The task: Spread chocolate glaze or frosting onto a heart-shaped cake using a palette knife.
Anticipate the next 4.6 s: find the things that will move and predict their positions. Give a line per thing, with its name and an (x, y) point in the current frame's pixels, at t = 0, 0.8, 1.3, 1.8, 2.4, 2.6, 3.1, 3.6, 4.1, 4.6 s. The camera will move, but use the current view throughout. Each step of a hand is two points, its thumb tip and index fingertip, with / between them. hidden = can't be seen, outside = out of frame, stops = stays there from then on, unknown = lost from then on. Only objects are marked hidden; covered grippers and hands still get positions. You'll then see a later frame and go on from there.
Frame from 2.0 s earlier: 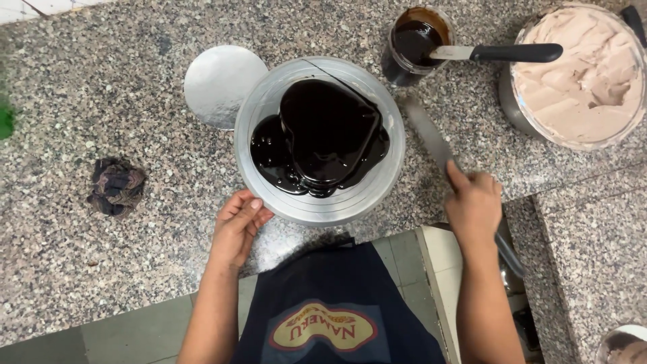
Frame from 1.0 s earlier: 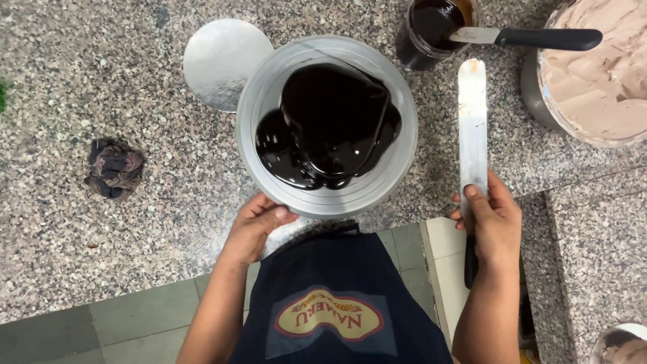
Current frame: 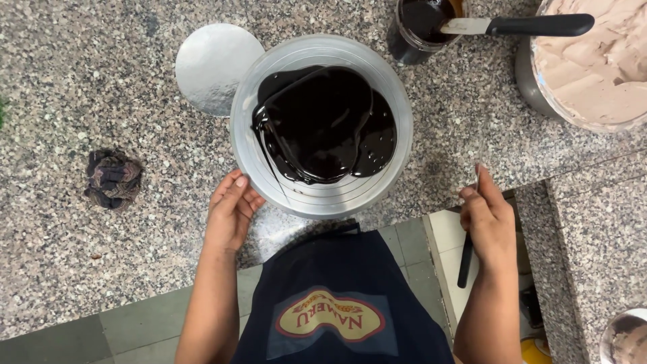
long palette knife with black handle: (477, 182) (476, 193) (479, 174) (447, 120) (480, 148) (479, 163) (472, 171) (473, 195) (470, 208) (471, 232)
round metal cake turntable: (321, 125) (316, 122) (318, 116) (325, 136) (330, 141) (334, 144) (337, 139) (339, 142) (334, 141) (331, 144)
heart-shaped chocolate-glazed cake: (318, 121) (317, 111) (320, 106) (325, 127) (331, 133) (339, 136) (342, 132) (342, 136) (338, 134) (334, 137)
left hand: (241, 179)/(252, 168) (253, 180)/(259, 167) (254, 183)/(260, 171) (272, 208)/(274, 196) (268, 211)/(274, 207) (267, 207)/(281, 202) (256, 177)/(262, 169) (265, 196)/(272, 191) (270, 205)/(278, 201) (270, 212)/(278, 209)
right hand: (467, 192)/(478, 166) (461, 208)/(482, 184) (469, 188)/(486, 176) (442, 142)/(454, 117) (479, 174)/(490, 144) (469, 178)/(479, 153) (462, 183)/(466, 158) (462, 206)/(459, 181) (462, 222)/(455, 197) (464, 250)/(456, 223)

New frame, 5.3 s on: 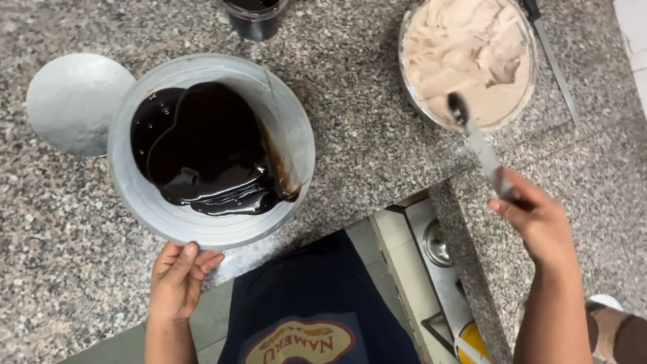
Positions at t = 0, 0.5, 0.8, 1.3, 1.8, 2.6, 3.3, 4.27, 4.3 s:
long palette knife with black handle: (495, 177) (477, 162) (499, 203) (464, 220) (402, 196) (121, 271) (217, 302) (388, 157) (385, 157)
round metal cake turntable: (211, 152) (212, 151) (215, 153) (226, 156) (226, 156) (226, 156) (226, 156) (231, 162) (231, 162)
heart-shaped chocolate-glazed cake: (207, 144) (209, 142) (212, 145) (222, 146) (222, 146) (222, 146) (222, 146) (226, 151) (225, 151)
dark crumpled cloth: outside outside outside outside outside (96, 285) (36, 279) (51, 283) (51, 283)
left hand: (187, 244)/(198, 237) (197, 248)/(206, 237) (199, 250)/(207, 238) (5, 260)/outside (45, 231)/(12, 227) (100, 258)/(98, 259) (68, 257)/(2, 266) (151, 205)/(161, 190) (151, 204)/(160, 188)
right hand: (491, 204)/(502, 173) (486, 197)/(474, 164) (522, 228)/(496, 200) (463, 227)/(460, 227) (401, 217)/(386, 211) (169, 282)/(175, 275) (231, 310)/(243, 291) (388, 184)/(391, 150) (386, 182)/(388, 150)

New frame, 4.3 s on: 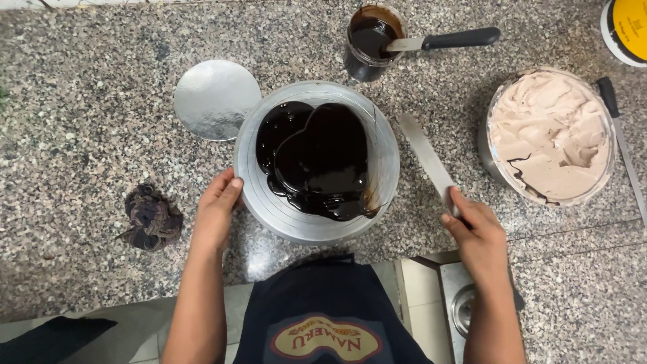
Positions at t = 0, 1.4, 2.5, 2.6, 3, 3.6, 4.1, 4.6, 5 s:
long palette knife with black handle: (450, 197) (439, 231) (437, 242) (435, 242) (429, 249) (425, 255) (482, 220) (523, 267) (577, 286)
heart-shaped chocolate-glazed cake: (322, 152) (321, 148) (329, 152) (328, 153) (327, 153) (325, 152) (323, 152) (327, 153) (336, 151)
left hand: (237, 179)/(244, 168) (234, 175)/(243, 168) (275, 238)/(287, 227) (279, 239)/(291, 228) (280, 239)/(293, 230) (284, 241)/(296, 231) (285, 243)/(297, 232) (272, 245)/(282, 231) (216, 220)/(228, 212)
right hand: (444, 220)/(455, 191) (425, 238)/(426, 217) (422, 252)/(422, 229) (420, 253)/(420, 230) (415, 261)/(415, 238) (420, 273)/(423, 246) (478, 249)/(488, 223) (530, 253)/(519, 259) (580, 277)/(571, 278)

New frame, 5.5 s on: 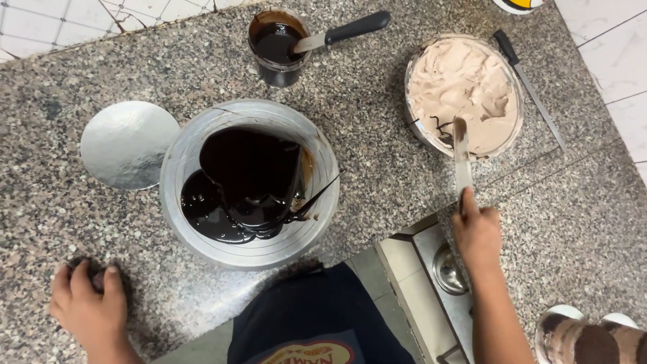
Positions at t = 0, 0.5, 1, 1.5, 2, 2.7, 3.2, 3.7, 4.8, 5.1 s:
long palette knife with black handle: (464, 192) (488, 242) (163, 283) (269, 300) (379, 187) (382, 198) (389, 210) (391, 221) stops
round metal cake turntable: (250, 184) (250, 184) (250, 184) (250, 184) (249, 173) (252, 170) stops
heart-shaped chocolate-glazed cake: (250, 174) (250, 174) (250, 174) (250, 174) (247, 161) (251, 160) stops
dark crumpled cloth: (89, 278) (97, 295) (135, 301) (28, 309) (107, 248) stops
left hand: (112, 274)/(84, 272) (134, 297)/(83, 292) (151, 300)/(125, 259) (30, 284)/(7, 283) (146, 202)/(162, 193) (172, 215)/(186, 205) (174, 222)/(191, 215) (181, 229)/(194, 229) (198, 247)/(211, 245) (204, 254)/(217, 246)
right hand: (460, 213)/(470, 189) (482, 265)/(485, 231) (209, 300)/(188, 284) (299, 314)/(271, 289) (372, 200)/(378, 177) (372, 212)/(369, 188) (384, 226)/(375, 204) (388, 237)/(378, 216) stops

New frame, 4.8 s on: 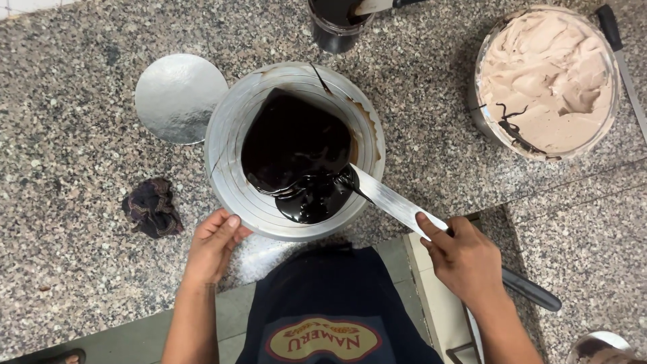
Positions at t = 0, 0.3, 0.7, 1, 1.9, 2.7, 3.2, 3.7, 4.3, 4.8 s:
long palette knife with black handle: (430, 225) (425, 226) (427, 225) (426, 223) (419, 233) (420, 239) (434, 239) (536, 181) (551, 233) (549, 227)
round metal cake turntable: (295, 152) (293, 152) (294, 153) (293, 152) (296, 150) (295, 150) (294, 151) (292, 151) (306, 151) (311, 151)
heart-shaped chocolate-glazed cake: (295, 142) (292, 143) (294, 145) (294, 145) (296, 143) (296, 143) (295, 145) (293, 146) (307, 144) (313, 144)
left hand: (233, 218)/(244, 217) (237, 225)/(249, 219) (250, 232)/(262, 225) (263, 236)/(275, 231) (276, 235)/(289, 229) (281, 235)/(294, 231) (282, 237)/(295, 232) (280, 240)/(293, 234) (280, 242)/(292, 236) (288, 241)/(300, 236)
right hand: (425, 242)/(419, 218) (420, 243)/(415, 220) (421, 240)/(414, 217) (421, 238)/(412, 214) (413, 247)/(406, 222) (414, 260)/(417, 229) (430, 263)/(435, 230) (526, 217)/(546, 188) (552, 225)/(538, 232) (559, 220)/(556, 218)

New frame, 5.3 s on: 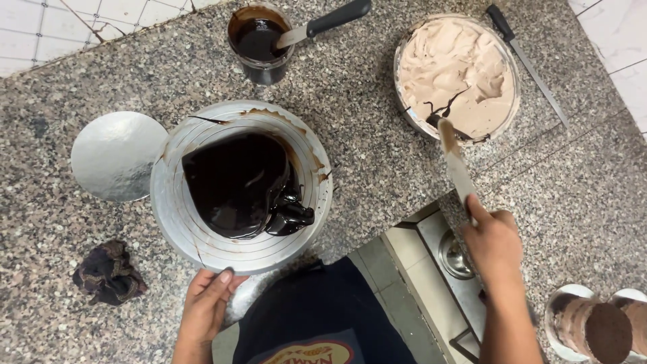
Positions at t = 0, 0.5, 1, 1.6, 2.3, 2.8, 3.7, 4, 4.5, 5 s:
long palette knife with black handle: (469, 200) (478, 196) (176, 283) (164, 295) (180, 287) (154, 301) (375, 174) (363, 175) (374, 190) (377, 205)
round metal cake turntable: (242, 187) (228, 195) stops
heart-shaped chocolate-glazed cake: (238, 182) (221, 191) (221, 191) (221, 191) (221, 191) (221, 191) (221, 191) (218, 197) (215, 192) (216, 191)
dark crumpled cloth: (108, 272) (109, 270) (115, 304) (95, 324) (167, 258) (131, 294) (93, 287) stops
left hand: (225, 274)/(233, 262) (126, 270)/(88, 261) (100, 322)/(99, 275) (69, 338)/(72, 322) (198, 276)/(142, 257) (122, 302)/(119, 277) (130, 230)/(133, 218) (159, 199)/(168, 187) (160, 213)/(168, 202) (165, 218)/(175, 207)
right hand: (469, 226)/(471, 196) (475, 225)/(479, 197) (225, 317)/(189, 280) (190, 309)/(159, 287) (205, 304)/(175, 280) (193, 316)/(152, 302) (375, 197)/(378, 170) (365, 193)/(364, 170) (366, 207)/(359, 186) (375, 222)/(362, 200)

